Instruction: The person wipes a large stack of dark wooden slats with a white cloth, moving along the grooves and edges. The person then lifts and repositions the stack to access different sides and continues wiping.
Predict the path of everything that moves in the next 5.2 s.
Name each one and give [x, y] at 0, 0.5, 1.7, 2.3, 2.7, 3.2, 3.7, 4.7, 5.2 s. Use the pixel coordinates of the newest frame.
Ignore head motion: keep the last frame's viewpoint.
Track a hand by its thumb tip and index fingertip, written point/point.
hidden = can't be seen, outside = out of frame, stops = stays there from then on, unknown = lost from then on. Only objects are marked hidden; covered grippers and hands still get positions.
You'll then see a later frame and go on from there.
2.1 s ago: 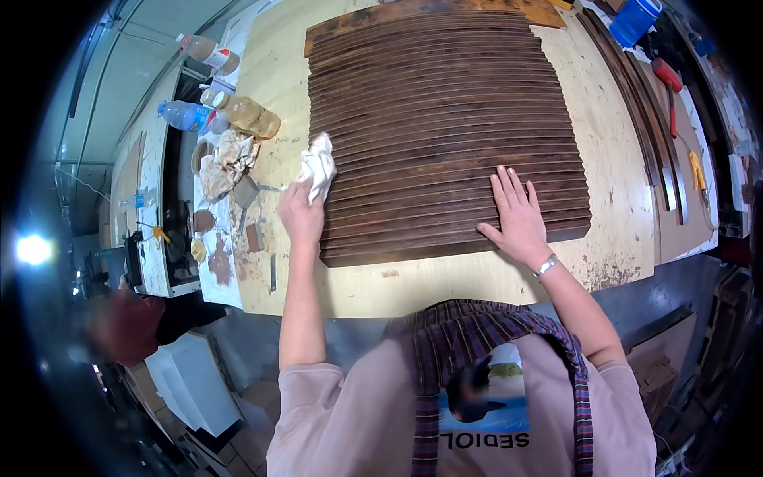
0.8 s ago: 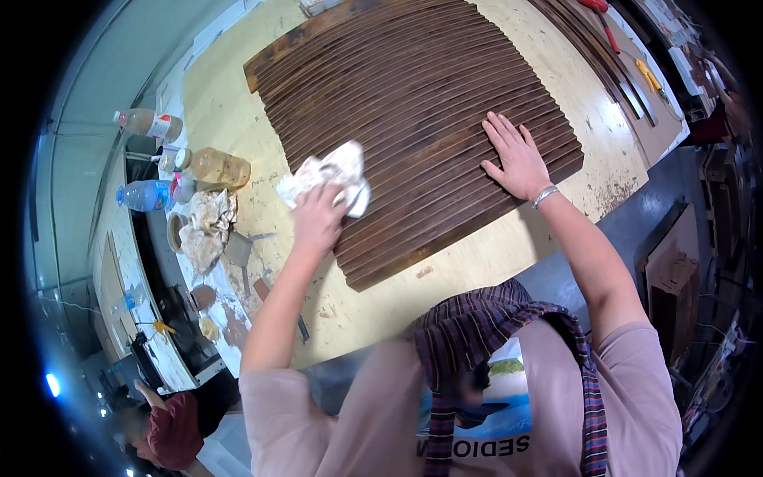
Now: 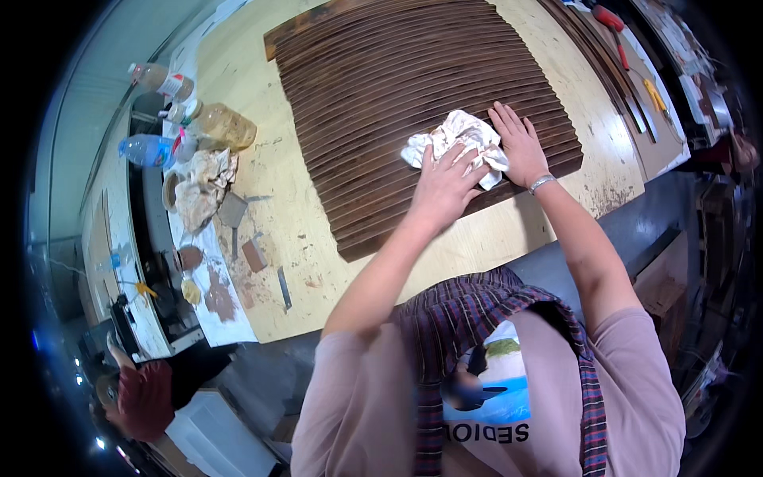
white cloth: [459, 141] [380, 166] [340, 179] [580, 121] [526, 113] [530, 113] [482, 140] [557, 58] [583, 63]
left hand: [471, 186]/[480, 171] [362, 202]/[376, 179] [358, 237]/[338, 202] [404, 240]/[374, 183] [400, 241]/[370, 185] [393, 245]/[362, 187] [389, 245]/[358, 189] [397, 248]/[365, 193] [397, 246]/[364, 191]

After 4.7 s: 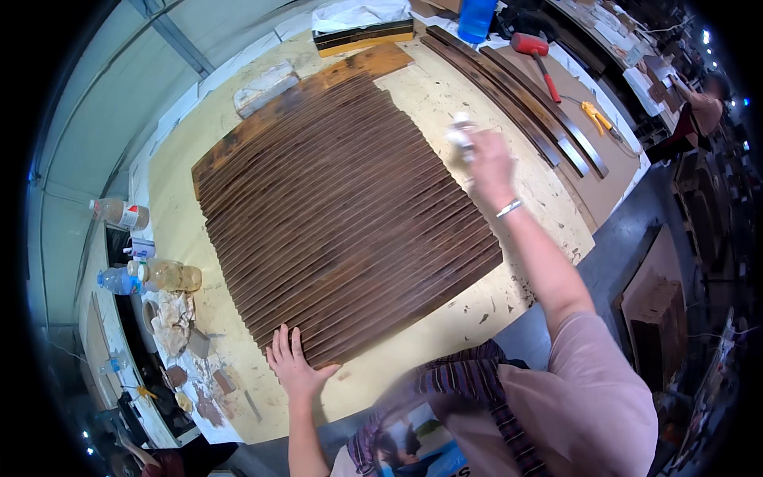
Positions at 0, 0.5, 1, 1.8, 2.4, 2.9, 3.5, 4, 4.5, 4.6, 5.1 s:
white cloth: [461, 136] [492, 132] [523, 197] [367, 284] [326, 266] [209, 243] [242, 194] [295, 130] [316, 113] [310, 118] [287, 144]
left hand: [336, 367]/[295, 329] [336, 365]/[293, 328] [332, 362]/[292, 325] [333, 346]/[293, 315] [313, 286]/[309, 266] [208, 254]/[206, 245] [249, 209]/[244, 192] [294, 144]/[292, 129] [331, 130]/[317, 112] [323, 134]/[314, 116] [291, 163]/[282, 148]
right hand: [460, 152]/[456, 140] [454, 135]/[453, 132] [480, 208]/[481, 200] [408, 279]/[399, 235] [401, 151]/[413, 123] [389, 114]/[396, 95] [366, 122]/[368, 93] unknown

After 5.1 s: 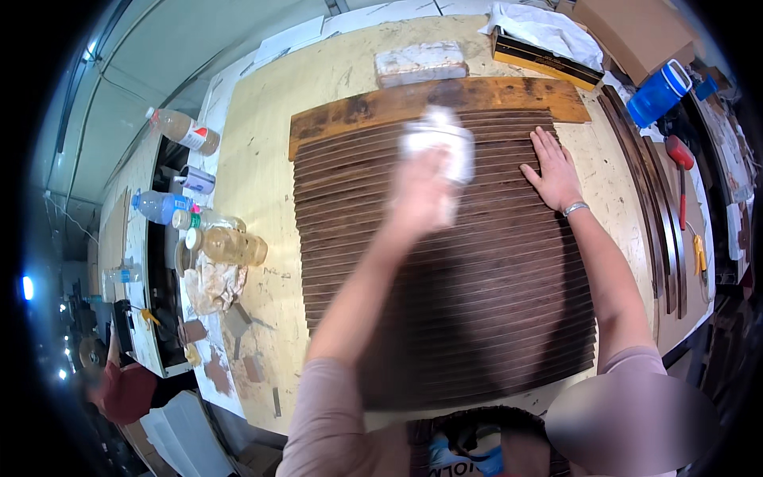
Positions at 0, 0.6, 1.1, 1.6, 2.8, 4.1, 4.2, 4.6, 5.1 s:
white cloth: [436, 153] [383, 222] [381, 216] [270, 265] [405, 241] [268, 344] stops
stack of dark wooden slats: [444, 241] [444, 241] [444, 241] [444, 241] [444, 241] [458, 249] [455, 254] [455, 266] [454, 270]
left hand: [434, 178]/[428, 153] [368, 240]/[369, 217] [397, 242]/[396, 216] [288, 268]/[282, 247] [391, 270]/[403, 248] [390, 136]/[369, 132] [384, 145]/[367, 143] [378, 172]/[359, 165] [376, 177]/[359, 169]
right hand: [525, 166]/[536, 133] [526, 163]/[537, 131] [520, 202]/[528, 163] [514, 216]/[521, 176] [510, 216]/[520, 178] [494, 403]/[499, 399] [495, 396]/[498, 393] [505, 387]/[495, 394] [507, 386]/[503, 388]

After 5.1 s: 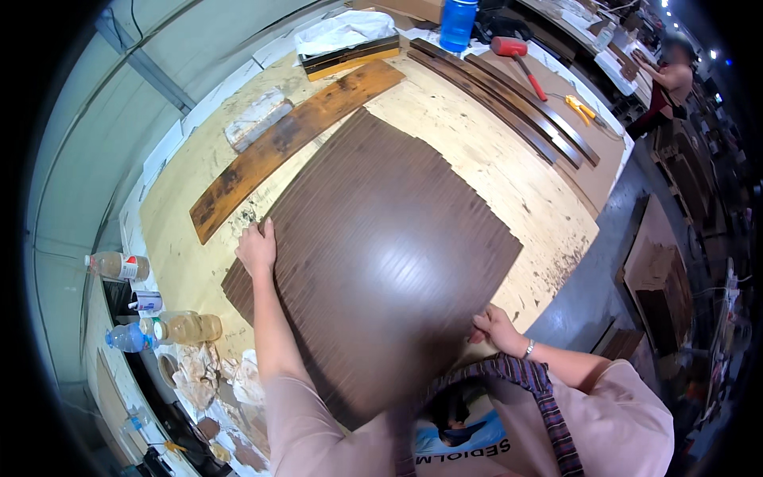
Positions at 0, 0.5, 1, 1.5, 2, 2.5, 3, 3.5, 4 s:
stack of dark wooden slats: [370, 256] [379, 260] [391, 276] [392, 278] [417, 261] [388, 280] [370, 264] [360, 255] [356, 244]
left hand: [266, 221]/[253, 225] [254, 239]/[239, 237] [263, 261]/[244, 261] [277, 286]/[257, 296] [382, 366]/[364, 374] [487, 369]/[492, 360] [488, 304]/[508, 297] [362, 377]/[339, 363] [328, 337]/[302, 321]
right hand: [470, 315]/[471, 320] [451, 335]/[458, 337] [464, 329]/[475, 322] [477, 285]/[486, 278] [477, 182]/[498, 178] [333, 199]/[349, 168] [291, 209]/[292, 173] [285, 191]/[285, 152] [280, 183]/[281, 150]

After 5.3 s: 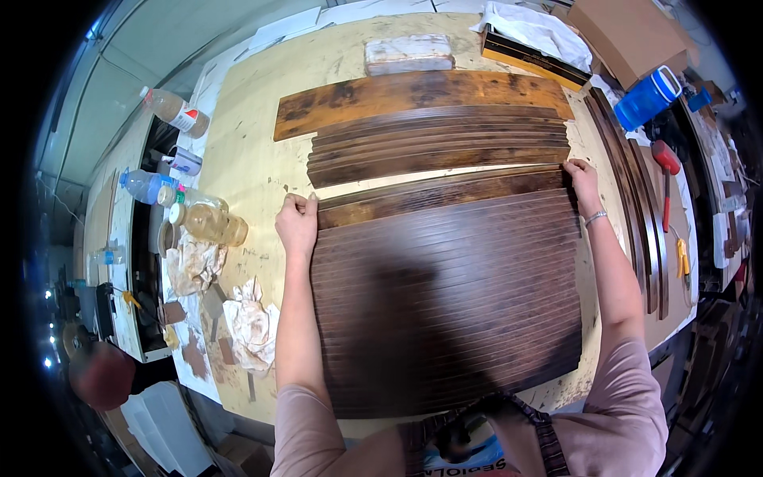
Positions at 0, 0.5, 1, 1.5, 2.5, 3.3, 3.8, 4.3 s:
stack of dark wooden slats: [441, 262] [447, 253] [447, 244] [447, 246] [455, 240] [443, 256] [444, 259] [444, 263]
left hand: [313, 196]/[307, 206] [311, 198]/[308, 202] [304, 186]/[298, 184] [301, 206]/[295, 198] [300, 221]/[284, 204] [298, 212]/[285, 198] [327, 238]/[306, 207] [343, 280]/[316, 244]
right hand: [563, 161]/[564, 164] [561, 168]/[566, 172] [554, 160]/[560, 161] [556, 166]/[555, 167] [560, 189]/[568, 174] [550, 205]/[572, 175] [536, 228]/[554, 193] [540, 261]/[560, 223]

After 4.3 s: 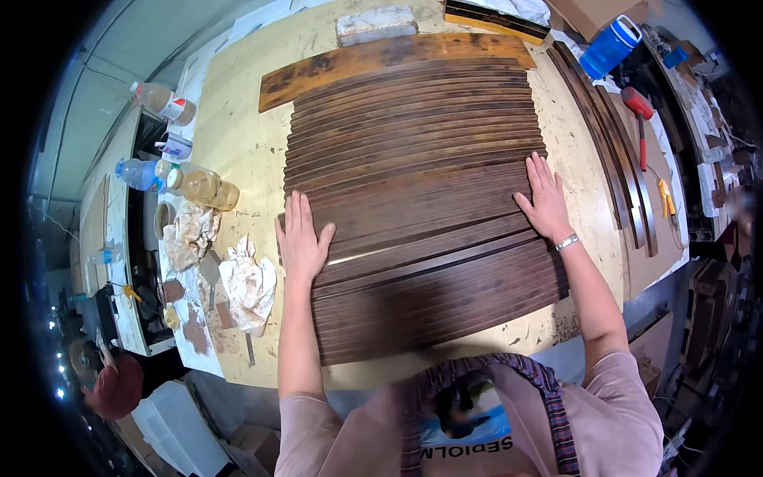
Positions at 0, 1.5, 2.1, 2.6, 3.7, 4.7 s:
left hand: [329, 227]/[302, 196] [308, 254]/[288, 232] [306, 267]/[277, 251] [285, 298]/[267, 282] [326, 280]/[296, 254] [378, 321]/[357, 291]
right hand: [516, 196]/[531, 158] [525, 214]/[541, 182] [539, 197]/[541, 197] [567, 227]/[563, 210] [518, 237]/[533, 201] [476, 283]/[492, 236]

